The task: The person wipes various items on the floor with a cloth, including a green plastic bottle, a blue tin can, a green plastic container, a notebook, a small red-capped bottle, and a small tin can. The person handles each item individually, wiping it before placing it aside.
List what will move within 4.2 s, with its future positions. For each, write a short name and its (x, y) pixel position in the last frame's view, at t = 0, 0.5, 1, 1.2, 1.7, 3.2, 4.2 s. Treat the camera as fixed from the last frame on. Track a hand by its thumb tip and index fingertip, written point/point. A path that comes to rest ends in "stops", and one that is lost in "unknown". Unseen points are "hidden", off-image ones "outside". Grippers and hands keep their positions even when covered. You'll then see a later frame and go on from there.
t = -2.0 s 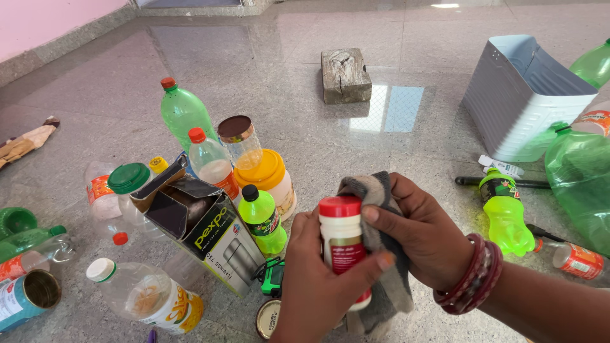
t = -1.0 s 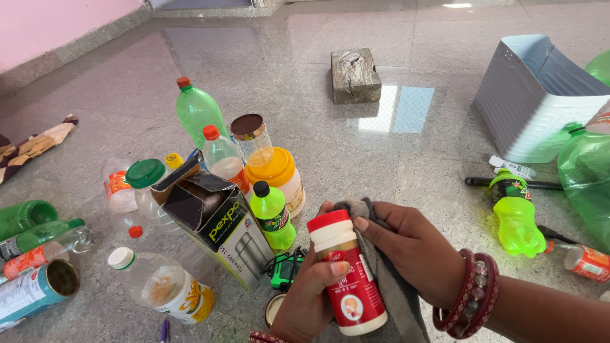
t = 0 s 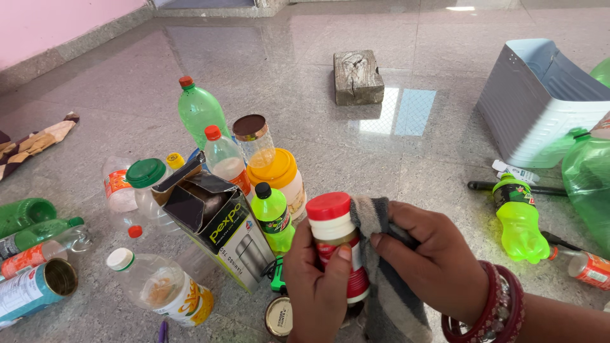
small red-capped white bottle: (337, 246) (339, 263) (299, 247) (293, 232) (345, 249) (466, 228) (487, 245)
grey striped cloth: (389, 276) (395, 294) (369, 311) (343, 305) (370, 338) stops
left hand: (347, 247)/(337, 221) (332, 242)/(334, 201) (280, 224)/(302, 210) (290, 213)/(293, 207) (321, 229)/(345, 230) (376, 297)/(369, 287) (292, 301)/(278, 282)
right hand: (375, 242)/(363, 233) (371, 254)/(349, 251) (358, 292)/(340, 297) (349, 316)/(352, 302) (379, 223)/(361, 187) (469, 234)/(465, 207) (354, 291)/(347, 277)

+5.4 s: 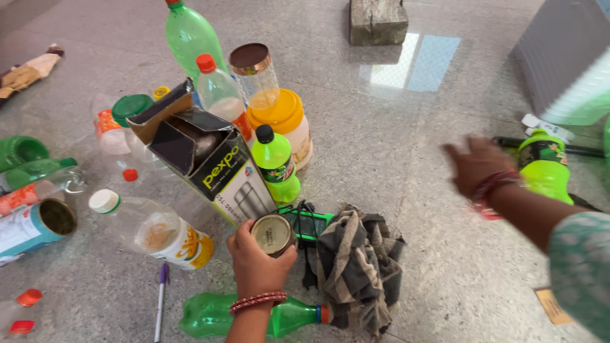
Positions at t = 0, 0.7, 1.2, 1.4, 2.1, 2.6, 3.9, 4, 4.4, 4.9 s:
small red-capped white bottle: hidden (248, 267) outside outside outside stops
grey striped cloth: (357, 270) (357, 270) (357, 270) (357, 270) (357, 270) (363, 333) outside outside outside outside
small maroon tin can with gold lid: (273, 236) (145, 341) outside outside outside outside outside outside outside hidden
left hand: (290, 247)/(249, 222) (241, 295)/(185, 273) outside outside outside outside outside outside outside outside
right hand: (448, 181)/(445, 148) (303, 224)/(303, 190) outside/(111, 326) outside/(157, 328) (298, 297)/(303, 266) (360, 273)/(357, 255) outside outside outside outside

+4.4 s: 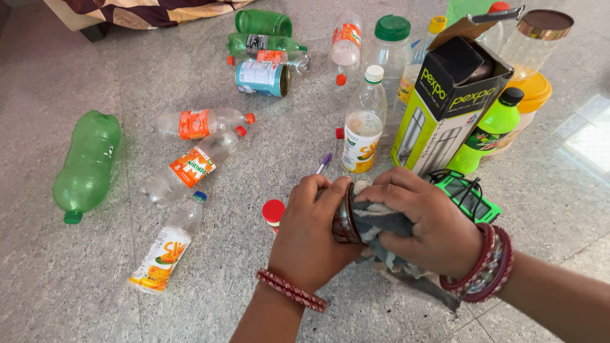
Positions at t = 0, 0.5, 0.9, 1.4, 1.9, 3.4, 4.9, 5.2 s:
grey striped cloth: (393, 240) (432, 270) (434, 236) (465, 245) (458, 250) (485, 291) hidden hidden
small maroon tin can with gold lid: (346, 214) (347, 219) (322, 205) (332, 207) (337, 210) (339, 211) (338, 212) (343, 215)
left hand: (365, 252)/(346, 181) (361, 250)/(347, 187) (343, 231)/(307, 174) (355, 241)/(317, 177) (360, 244)/(324, 178) (359, 248)/(336, 177) (360, 238)/(331, 176) (363, 251)/(338, 179)
right hand: (386, 236)/(362, 198) (390, 253)/(360, 215) (378, 214)/(388, 180) (410, 171)/(428, 177) (401, 167)/(409, 175) (393, 241)/(356, 213) (390, 249)/(364, 230) (384, 222)/(360, 205)

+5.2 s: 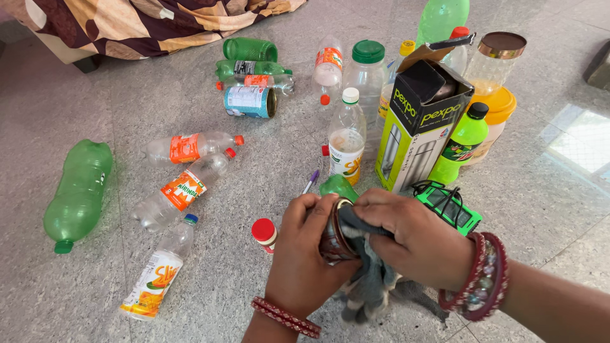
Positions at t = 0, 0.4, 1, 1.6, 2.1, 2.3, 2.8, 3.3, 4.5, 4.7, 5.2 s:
grey striped cloth: (374, 269) (385, 258) (347, 258) (371, 240) (336, 225) (343, 228) (358, 232) (366, 246) (384, 260) (378, 256) (353, 202)
small maroon tin can with gold lid: (337, 232) (329, 223) (314, 225) (327, 237) (316, 230) (320, 239) (330, 235) (340, 232) (348, 249) (345, 242) (343, 234)
left hand: (357, 267)/(333, 198) (358, 253)/(315, 195) (347, 257)/(309, 198) (317, 226)/(310, 194) (291, 217)/(304, 201) (294, 216)/(305, 202) (299, 222)/(302, 204) (306, 214)/(316, 198) (339, 230)/(317, 205) (337, 223)/(318, 198) (341, 213)/(330, 192)
right hand: (376, 239)/(353, 223) (378, 229)/(365, 201) (359, 267)/(345, 248) (371, 207)/(359, 188) (336, 283)/(324, 229) (331, 284)/(334, 209) (335, 282)/(339, 187) (338, 281)/(336, 186) (358, 305)/(336, 216) (344, 296)/(344, 202) (344, 285)/(361, 180)

